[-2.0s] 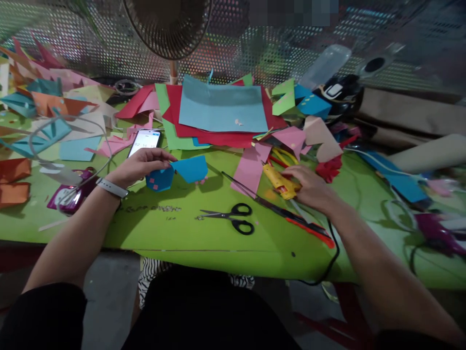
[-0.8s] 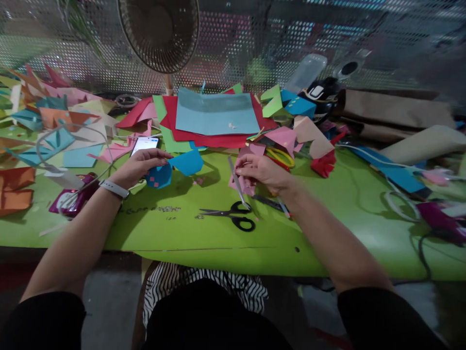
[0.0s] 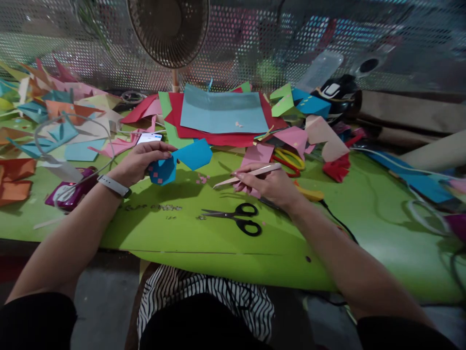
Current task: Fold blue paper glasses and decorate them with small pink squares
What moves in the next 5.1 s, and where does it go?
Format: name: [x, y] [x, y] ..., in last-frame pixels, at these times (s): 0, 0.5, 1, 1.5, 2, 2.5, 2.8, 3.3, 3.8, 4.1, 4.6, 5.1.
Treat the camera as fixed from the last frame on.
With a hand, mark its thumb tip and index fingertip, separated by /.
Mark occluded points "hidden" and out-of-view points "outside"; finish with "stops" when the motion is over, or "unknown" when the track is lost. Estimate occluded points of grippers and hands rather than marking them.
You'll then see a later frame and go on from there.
blue paper glasses: [179, 159] [179, 154] [182, 156] [182, 156] [187, 168] [197, 184] stops
metal tweezers: [248, 175] [249, 179] [246, 184] [250, 181] [259, 184] [253, 176] stops
left hand: [171, 157]/[174, 152] [171, 153]/[174, 149] [172, 155]/[177, 151] [173, 155]/[177, 151] [180, 165]/[184, 159] [189, 182]/[199, 173] [191, 183]/[199, 174] stops
right hand: [235, 177]/[232, 178] [234, 183]/[231, 171] [230, 187]/[225, 178] [235, 180]/[236, 167] [245, 179]/[249, 162] [242, 172]/[251, 164] [240, 173]/[248, 166] [240, 172]/[248, 167] [240, 171]/[247, 168] stops

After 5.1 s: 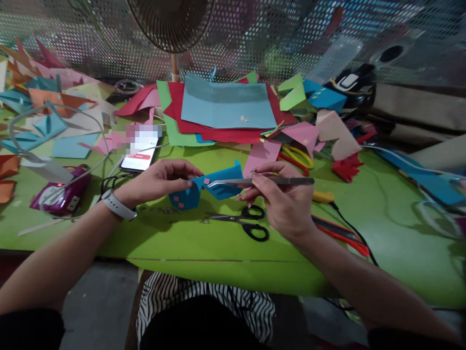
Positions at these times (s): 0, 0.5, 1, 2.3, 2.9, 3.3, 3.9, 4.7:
blue paper glasses: [203, 185] [204, 186] [204, 190] [205, 194] [191, 188] [188, 183] [187, 174] [179, 145]
metal tweezers: [261, 181] [259, 181] [264, 181] [248, 194] [241, 173] stops
small pink paper square: [207, 181] [207, 183] [206, 185] [206, 191] [196, 183] [192, 177] [190, 167] [176, 138]
left hand: [195, 187]/[202, 178] [195, 189]/[203, 180] [194, 189]/[202, 182] [199, 200]/[201, 191] [189, 190]/[189, 184] [188, 187]/[189, 180] [189, 177]/[186, 172] [174, 152]/[171, 146]
right hand: [250, 175]/[257, 172] [249, 176]/[256, 170] [255, 183]/[247, 172] [231, 194]/[222, 194] [262, 170]/[240, 161] [274, 188]/[262, 184] [281, 196]/[276, 197] unknown

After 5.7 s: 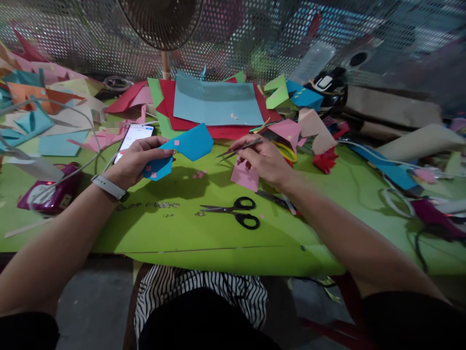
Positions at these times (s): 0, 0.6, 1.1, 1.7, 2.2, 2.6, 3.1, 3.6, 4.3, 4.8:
metal tweezers: [239, 149] [241, 152] [233, 177] [233, 174] [236, 169] [236, 173] [234, 176] [235, 174] [234, 173] [234, 177]
right hand: [235, 150]/[230, 153] [227, 157]/[224, 160] [217, 182]/[211, 176] [218, 178]/[213, 176] [223, 173]/[218, 171] [221, 176]/[217, 174] [221, 179]/[216, 178] [222, 179]/[217, 177] [221, 176]/[216, 176] [234, 177]/[219, 173]

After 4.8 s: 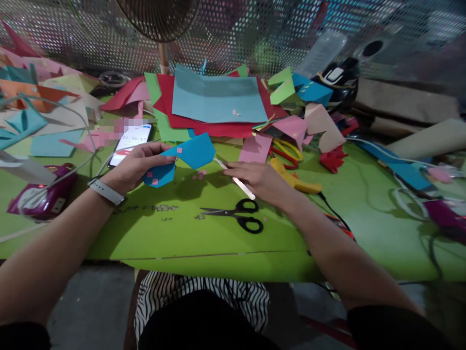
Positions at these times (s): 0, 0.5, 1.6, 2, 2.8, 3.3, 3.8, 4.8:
blue paper glasses: [178, 157] [178, 156] [181, 172] [183, 173] stops
yellow glue gun: [289, 179] [289, 179] [304, 163] [245, 187] [242, 189] [241, 188] [240, 188] [230, 206]
small pink paper square: [179, 150] [178, 149] [183, 165] [186, 167] [189, 170] stops
left hand: [175, 161]/[175, 156] [174, 159]/[172, 155] [180, 173]/[180, 171] [182, 174]/[181, 173] [185, 179]/[185, 176] stops
right hand: [235, 178]/[220, 174] [289, 169]/[276, 164] [277, 169]/[274, 165] [225, 199]/[224, 196] [222, 201]/[220, 200] [222, 201]/[217, 196] [221, 201]/[216, 195] [217, 212]/[231, 207]

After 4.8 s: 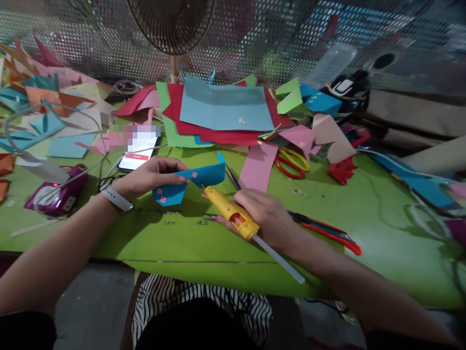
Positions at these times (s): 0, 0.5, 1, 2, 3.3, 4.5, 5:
blue paper glasses: [190, 180] [185, 164] [182, 159] [180, 158] [181, 160] stops
metal tweezers: [234, 182] [234, 182] [234, 182] [221, 161] [243, 174] [246, 177] [241, 183]
yellow glue gun: [233, 213] [302, 169] [296, 171] stops
small pink paper square: [194, 175] [186, 158] [182, 152] [181, 151] [182, 154] stops
left hand: [190, 183]/[189, 179] [180, 167]/[180, 162] [175, 162]/[176, 155] [176, 160]/[175, 155] [176, 162]/[177, 158] stops
right hand: [220, 218]/[234, 213] [282, 180]/[298, 174] [258, 193]/[267, 195] [218, 154]/[224, 158] [227, 177]/[225, 176] [229, 179]/[225, 178] [225, 183]/[220, 182]

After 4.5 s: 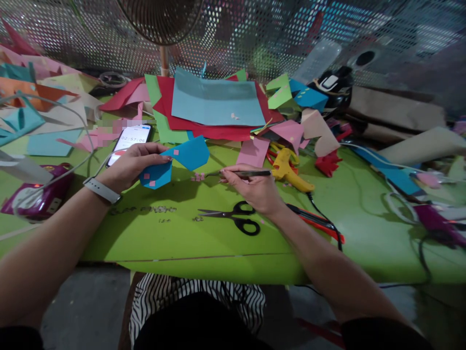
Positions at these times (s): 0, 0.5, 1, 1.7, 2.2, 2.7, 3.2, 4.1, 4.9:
blue paper glasses: [175, 158] [175, 159] [175, 159] [188, 173] [190, 176] stops
metal tweezers: [239, 173] [234, 179] [234, 179] [259, 182] [257, 181] [258, 182] [259, 183] [265, 182] [266, 170]
small pink paper square: [175, 152] [176, 152] [177, 153] [191, 166] [194, 169] stops
left hand: [170, 160]/[170, 155] [170, 161]/[170, 156] [171, 162]/[171, 157] [186, 174]/[188, 175] [190, 177]/[190, 178] [190, 177]/[189, 178] [192, 178]/[189, 178] [191, 178]/[189, 179] [188, 180]/[189, 174]
right hand: [223, 175]/[218, 175] [219, 179]/[214, 179] [219, 180]/[213, 180] [233, 181]/[228, 177] [232, 181]/[227, 178] [233, 180]/[229, 178] [233, 181]/[229, 179] [238, 179]/[233, 177] [249, 167]/[257, 161]

